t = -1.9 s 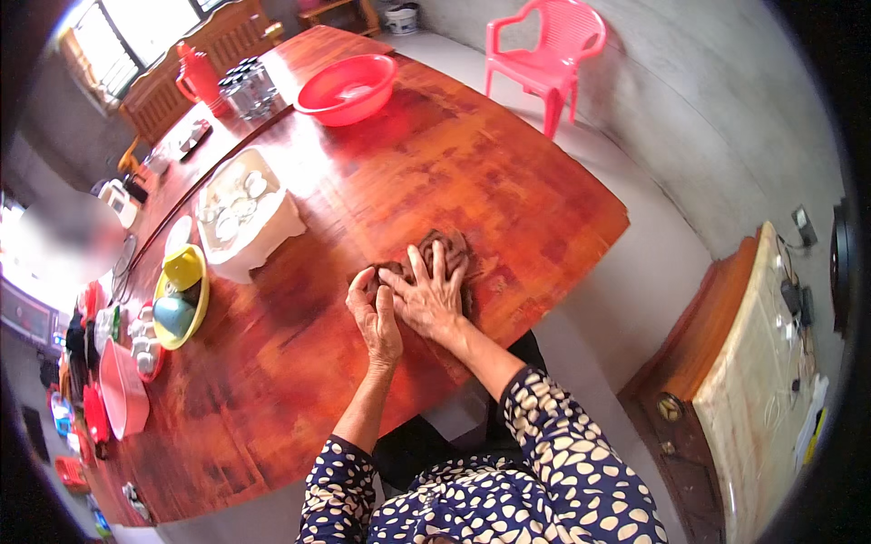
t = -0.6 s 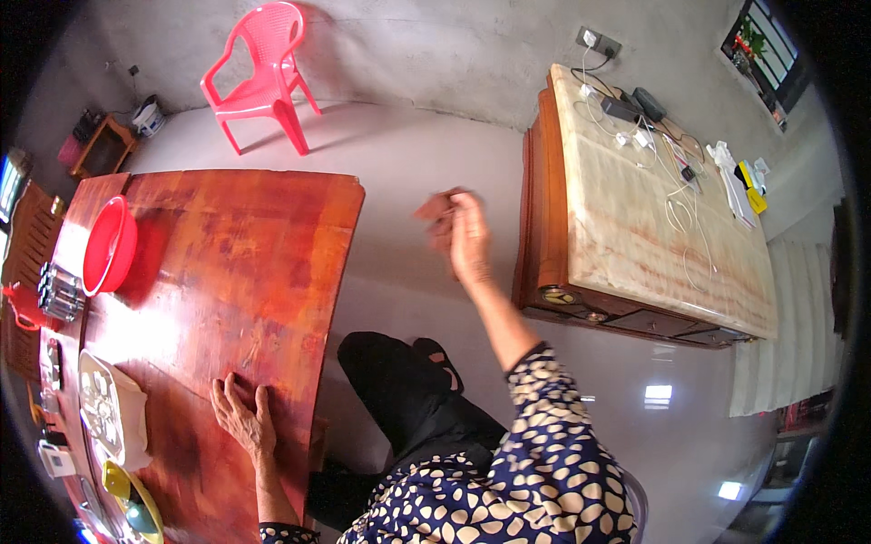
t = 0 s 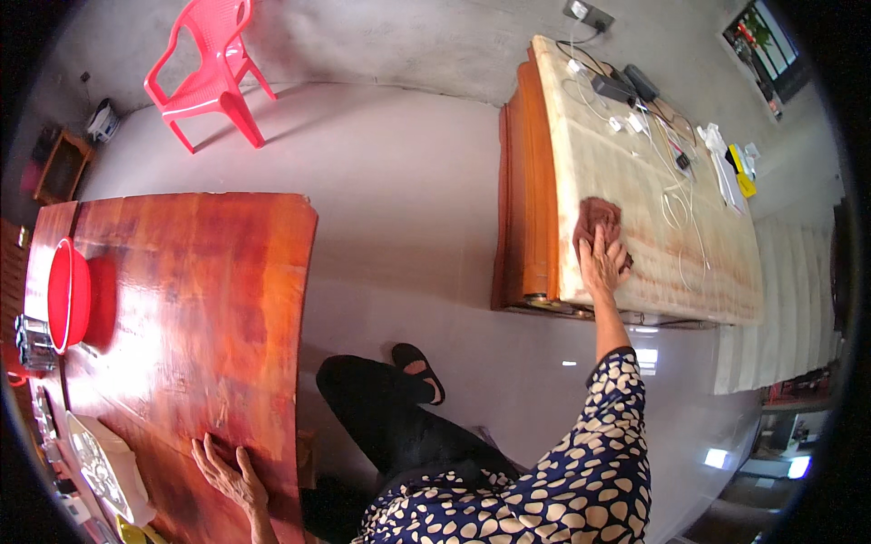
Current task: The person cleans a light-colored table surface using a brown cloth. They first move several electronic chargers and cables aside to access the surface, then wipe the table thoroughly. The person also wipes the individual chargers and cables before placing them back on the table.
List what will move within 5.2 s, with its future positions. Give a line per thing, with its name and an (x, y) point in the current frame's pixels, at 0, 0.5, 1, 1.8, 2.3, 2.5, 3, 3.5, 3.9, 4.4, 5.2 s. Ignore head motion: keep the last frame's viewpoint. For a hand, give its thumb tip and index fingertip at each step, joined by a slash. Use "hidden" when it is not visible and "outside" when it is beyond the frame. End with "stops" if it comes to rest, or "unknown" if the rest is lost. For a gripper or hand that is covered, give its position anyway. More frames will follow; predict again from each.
brown cloth: (599, 228) (597, 227) (611, 213) (636, 175) (637, 136) (636, 140) (649, 177) (648, 182) (645, 189) (629, 193) (685, 81)
long white charging cable: hidden hidden (591, 110) (591, 110) (591, 110) (591, 110) (591, 110) (591, 110) (565, 69) (571, 63) (582, 134)
left hand: (237, 450)/(204, 437) (248, 457)/(211, 444) (241, 462)/(205, 447) (322, 318)/(318, 321) (336, 202)/(330, 214) (401, 132)/(393, 144) (547, 92)/(541, 94) (557, 21)/(541, 25) (557, 33)/(545, 34) (556, 29)/(548, 31) (580, 70)/(584, 70)
right hand: (581, 242)/(601, 227) (584, 257)/(605, 238) (568, 263)/(595, 246) (560, 233)/(588, 217) (581, 185)/(601, 179) (581, 194)/(599, 189) (600, 221)/(615, 225) (594, 218)/(610, 224) (594, 224)/(615, 229) (576, 219)/(593, 235) (637, 116)/(635, 120)

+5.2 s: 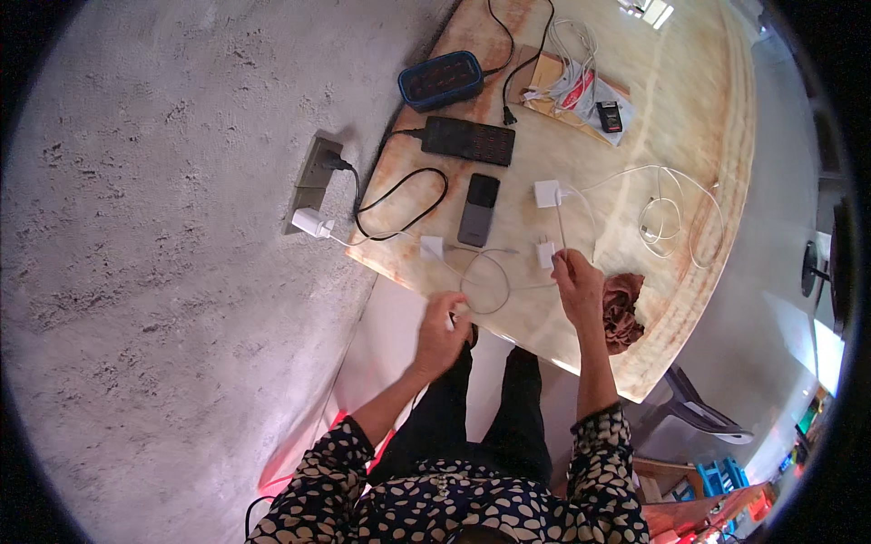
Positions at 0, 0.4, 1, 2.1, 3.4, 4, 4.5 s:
white charger with grey cable: (431, 248) (431, 248) (431, 248) (431, 248) (470, 323) (461, 296) (509, 294)
long white charging cable: (524, 287) (550, 326) (425, 119) (426, 131) (480, 155) stops
left hand: (468, 319)/(460, 298) (519, 333)/(519, 323) (393, 219)/(388, 214) (412, 203)/(416, 168) (475, 330)/(472, 299) (479, 305)/(475, 279) (520, 282)/(541, 279)
right hand: (558, 259)/(560, 260) (594, 320)/(584, 295) (451, 161)/(434, 145) (598, 335)/(611, 320) (519, 320)/(522, 299) (497, 326)/(502, 306) (603, 318)/(616, 307)

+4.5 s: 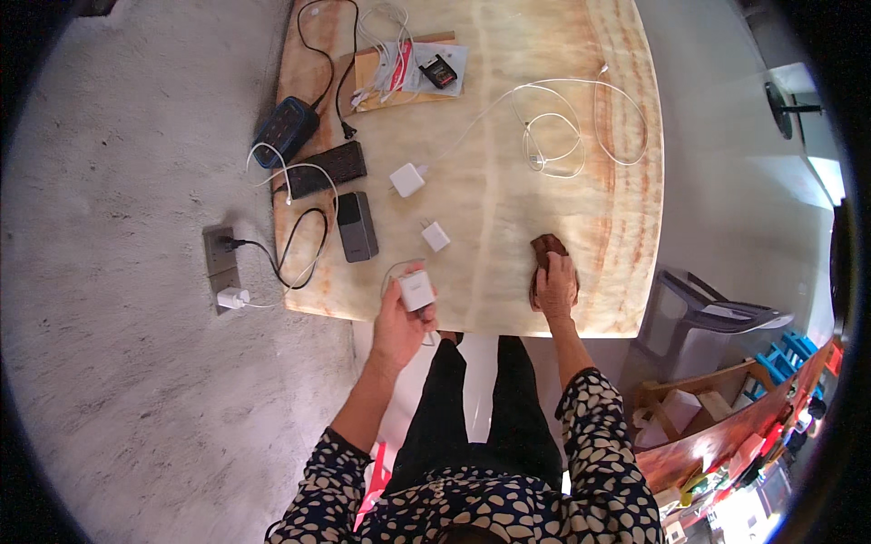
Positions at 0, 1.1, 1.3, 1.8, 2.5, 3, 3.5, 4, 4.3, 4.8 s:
brown cloth: (551, 265) (520, 365) (483, 380) (463, 354) (477, 356) (554, 330) (551, 332) (548, 342) (538, 348) (536, 337)
white charger with grey cable: (416, 290) (486, 318) (475, 300) (448, 307) (317, 309) (141, 343) (145, 344) (238, 279) (372, 280) (404, 264)
left hand: (394, 279)/(421, 266) (464, 289)/(490, 286) (452, 278)/(469, 289) (437, 305)/(441, 292) (284, 309)/(322, 297) (124, 351)/(144, 328) (128, 348)/(146, 328) (237, 283)/(247, 272) (380, 287)/(366, 265) (405, 273)/(401, 251)
right hand: (540, 267)/(549, 250) (532, 328)/(516, 307) (475, 369)/(481, 355) (450, 357)/(455, 335) (448, 372)/(452, 359) (529, 331)/(536, 334) (560, 323)/(560, 310) (556, 338)/(559, 321) (547, 343)/(547, 329) (546, 337)/(549, 318)

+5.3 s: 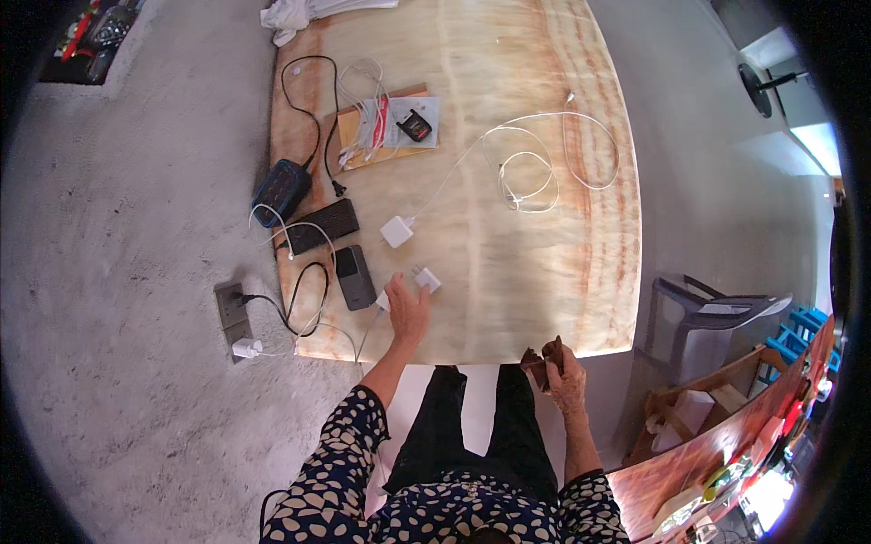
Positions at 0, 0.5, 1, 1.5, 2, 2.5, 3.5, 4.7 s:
brown cloth: (542, 363) (549, 339) (525, 318) (523, 348) (491, 419) (462, 456) (446, 498) (672, 430)
small white charger plug: (427, 280) (461, 290) (512, 324) (511, 328) (476, 396) (411, 456) (421, 480) (688, 418)
left hand: (426, 290)/(402, 273) (451, 290)/(453, 277) (504, 317)/(512, 294) (505, 323)/(515, 304) (471, 392)/(489, 357) (386, 425)/(407, 420) (406, 451)/(421, 452) (683, 415)/(700, 395)
right hand: (552, 362)/(557, 345) (551, 336)/(552, 322) (536, 289)/(526, 285) (535, 340)/(538, 324) (512, 392)/(506, 375) (456, 448)/(460, 435) (446, 492)/(444, 490) (678, 420)/(693, 406)

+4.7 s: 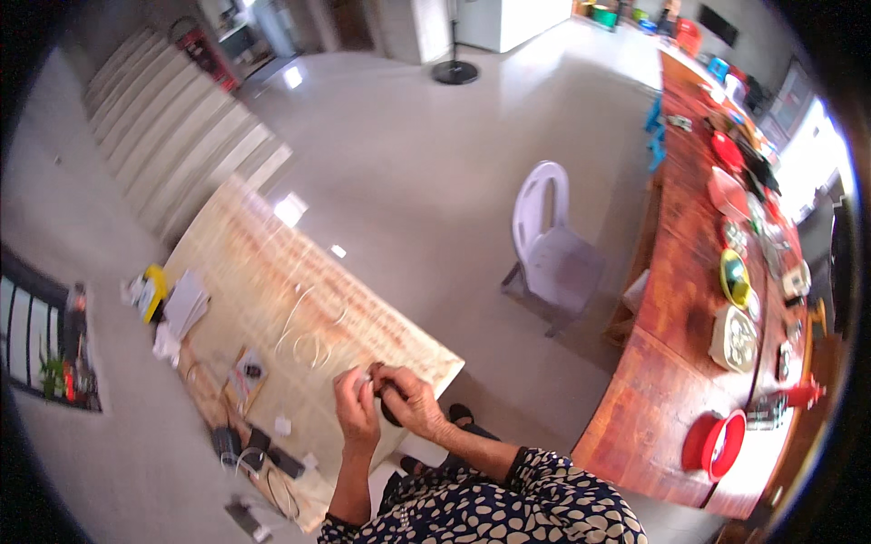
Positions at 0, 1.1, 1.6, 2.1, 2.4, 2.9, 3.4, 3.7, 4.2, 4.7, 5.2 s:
brown cloth: (386, 396) (354, 436) (350, 416) (342, 425) (355, 434) (324, 435) (323, 434) (333, 427) (342, 460) (328, 451) (324, 443)
small white charger plug: (363, 385) (330, 408) (324, 415) (319, 422) (335, 434) (306, 417) (303, 426) (308, 432) (293, 441) stops
left hand: (364, 386)/(354, 370) (329, 392)/(338, 384) (327, 396)/(345, 389) (330, 409)/(327, 400) (346, 423)/(332, 411) (300, 400)/(303, 388) (298, 408)/(303, 399) (312, 418)/(320, 407) (283, 415)/(300, 412) stops
right hand: (382, 389)/(377, 375) (353, 406)/(352, 407) (346, 401)/(347, 394) (343, 403)/(343, 400) (349, 401)/(349, 402) (316, 449)/(318, 433) (310, 430)/(316, 405) (320, 436)/(330, 411) (341, 435)/(338, 416) (324, 459)/(312, 435) (327, 456)/(312, 438)

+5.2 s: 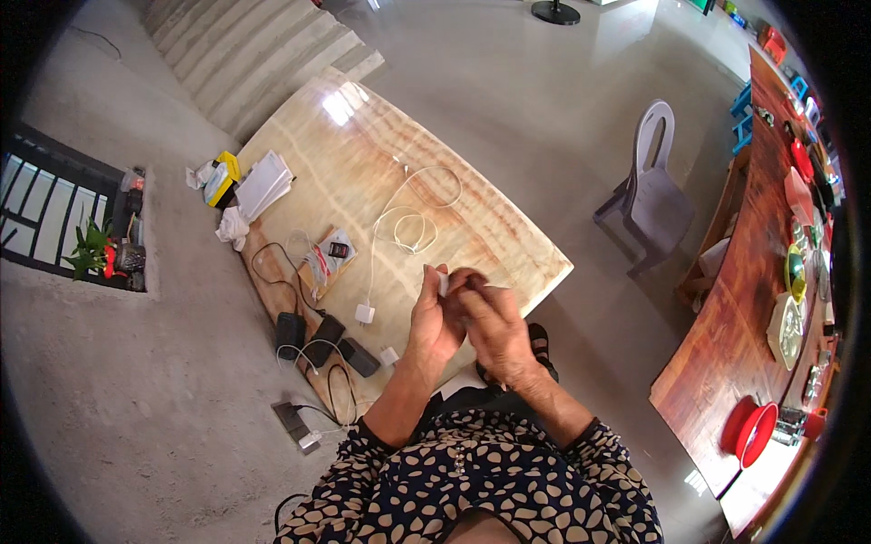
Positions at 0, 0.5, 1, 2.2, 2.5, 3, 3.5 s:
brown cloth: (470, 302) (470, 290) (469, 290) (476, 320) (502, 270) (503, 252) (502, 251)
small white charger plug: (442, 283) (451, 300) (460, 316) (455, 290) (434, 320) (429, 317) (420, 313)
left hand: (421, 269)/(444, 269) (425, 268)/(442, 250) (440, 291)/(465, 275) (442, 282)/(453, 283) (444, 315)/(431, 318) (434, 325)/(422, 314) (436, 262)/(426, 256)
right hand: (464, 321)/(459, 293) (470, 307)/(458, 279) (464, 306)/(459, 280) (485, 335)/(469, 316) (502, 250)/(499, 248) (503, 277)/(497, 259) (503, 271)/(495, 253)

